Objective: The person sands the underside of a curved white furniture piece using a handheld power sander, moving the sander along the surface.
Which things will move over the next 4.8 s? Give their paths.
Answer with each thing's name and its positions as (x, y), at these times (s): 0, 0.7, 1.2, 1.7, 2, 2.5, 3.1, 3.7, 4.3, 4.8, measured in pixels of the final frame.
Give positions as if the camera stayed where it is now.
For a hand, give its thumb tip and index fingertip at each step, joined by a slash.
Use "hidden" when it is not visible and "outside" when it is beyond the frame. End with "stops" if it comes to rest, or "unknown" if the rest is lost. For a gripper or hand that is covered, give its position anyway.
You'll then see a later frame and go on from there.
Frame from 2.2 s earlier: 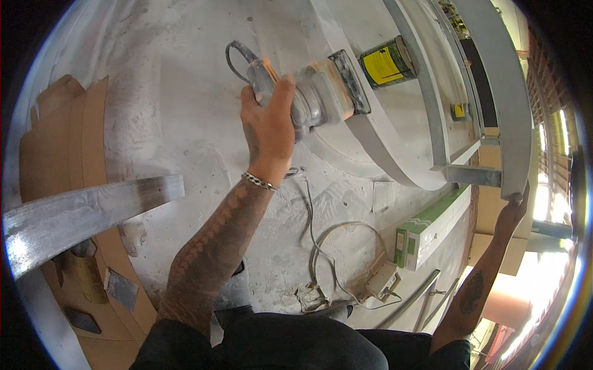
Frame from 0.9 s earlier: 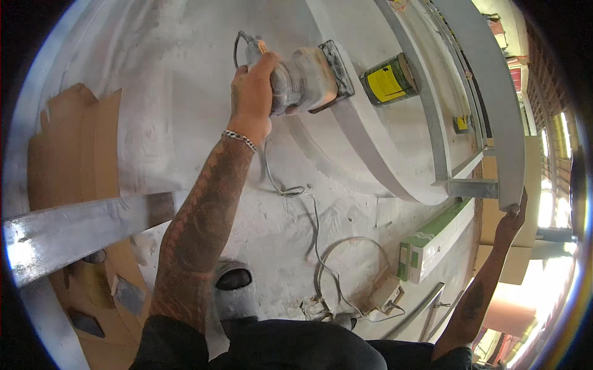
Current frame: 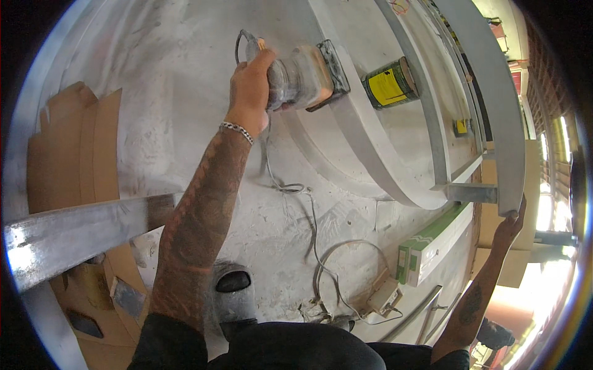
orange and gray power sander: (294, 80) (326, 132) (313, 96) (297, 74) (306, 94) (328, 140) (303, 96) (291, 73) (313, 116) (334, 157)
left hand: (272, 49)/(276, 59) (309, 117)/(294, 119) (295, 72)/(285, 80) (275, 40)/(282, 51) (282, 67)/(276, 75) (310, 127)/(297, 126) (279, 69)/(278, 78) (268, 40)/(276, 52) (288, 96)/(285, 100) (321, 152)/(303, 144)

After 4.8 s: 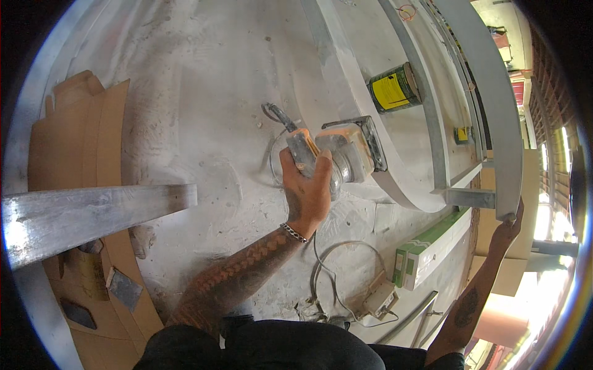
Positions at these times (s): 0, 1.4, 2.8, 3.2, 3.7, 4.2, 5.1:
orange and gray power sander: (337, 155) (293, 47) (304, 89) (321, 119) (312, 102) (299, 63) (329, 140)
left hand: (325, 150)/(307, 142) (280, 12)/(282, 22) (281, 58)/(281, 70) (301, 99)/(294, 104) (289, 76)/(286, 84) (281, 31)/(285, 41) (313, 126)/(299, 124)

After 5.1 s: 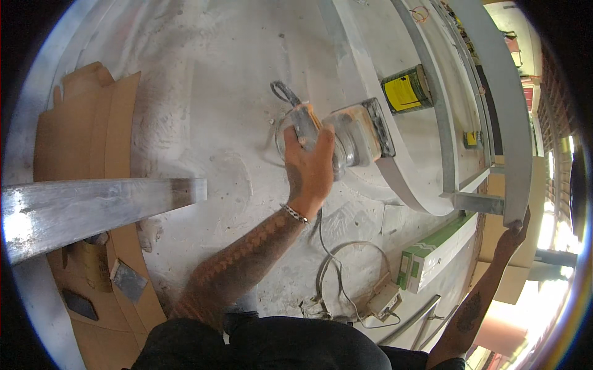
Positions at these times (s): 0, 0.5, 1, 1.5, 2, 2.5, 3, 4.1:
orange and gray power sander: (343, 139) (337, 118) (319, 75) (321, 84) (324, 89) (319, 87) (327, 103) (335, 111)
left hand: (327, 124)/(313, 122) (318, 97)/(309, 101) (296, 38)/(300, 53) (295, 49)/(301, 61) (297, 55)/(300, 68) (300, 55)/(297, 67) (310, 73)/(306, 85) (317, 88)/(311, 92)

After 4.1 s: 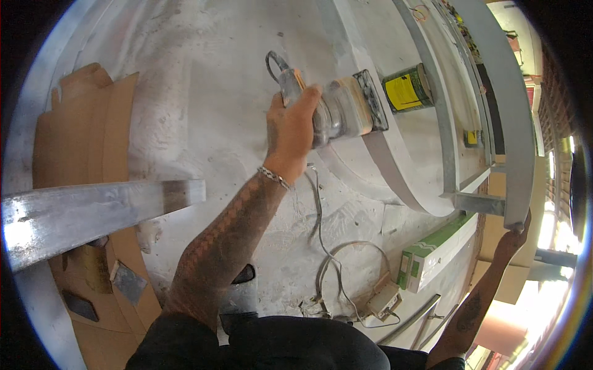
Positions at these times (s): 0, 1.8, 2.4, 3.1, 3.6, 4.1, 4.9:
orange and gray power sander: (334, 110) (334, 113) (317, 86) (345, 141) (338, 121) (319, 79) (342, 123)
left hand: (315, 88)/(309, 91) (314, 92)/(309, 95) (298, 53)/(300, 64) (331, 126)/(321, 122) (322, 104)/(318, 110) (304, 45)/(302, 57) (327, 103)/(314, 100)

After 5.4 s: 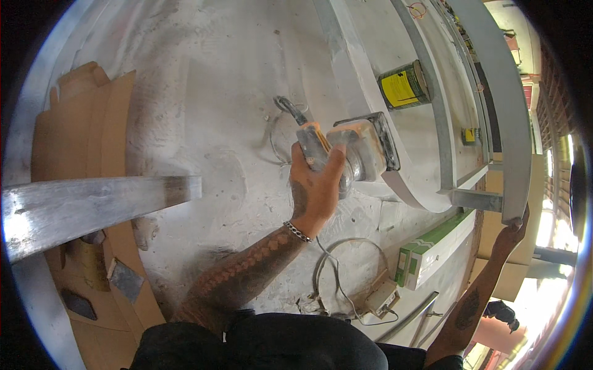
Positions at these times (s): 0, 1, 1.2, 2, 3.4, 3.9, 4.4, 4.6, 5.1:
orange and gray power sander: (349, 154) (324, 84) (331, 98) (349, 153) (333, 107) (348, 151) (330, 107) (322, 86) (308, 53)
left hand: (339, 145)/(322, 136) (304, 51)/(303, 64) (312, 70)/(300, 75) (340, 144)/(324, 135) (314, 83)/(302, 88) (336, 144)/(321, 135) (313, 83)/(304, 89) (302, 56)/(298, 63) (291, 19)/(294, 28)

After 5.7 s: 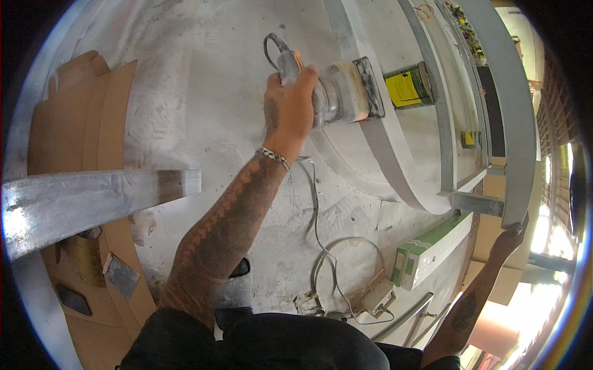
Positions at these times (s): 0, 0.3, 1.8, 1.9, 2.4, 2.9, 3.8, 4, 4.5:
orange and gray power sander: (330, 94) (343, 125) (335, 107) (341, 118) (352, 165) (339, 121) (326, 92) (334, 106) (343, 152)
left hand: (312, 65)/(302, 74) (329, 107)/(312, 104) (320, 85)/(304, 87) (326, 100)/(309, 97) (346, 162)/(324, 155) (323, 105)/(311, 104) (308, 62)/(297, 68) (316, 86)/(305, 90) (330, 143)/(315, 138)

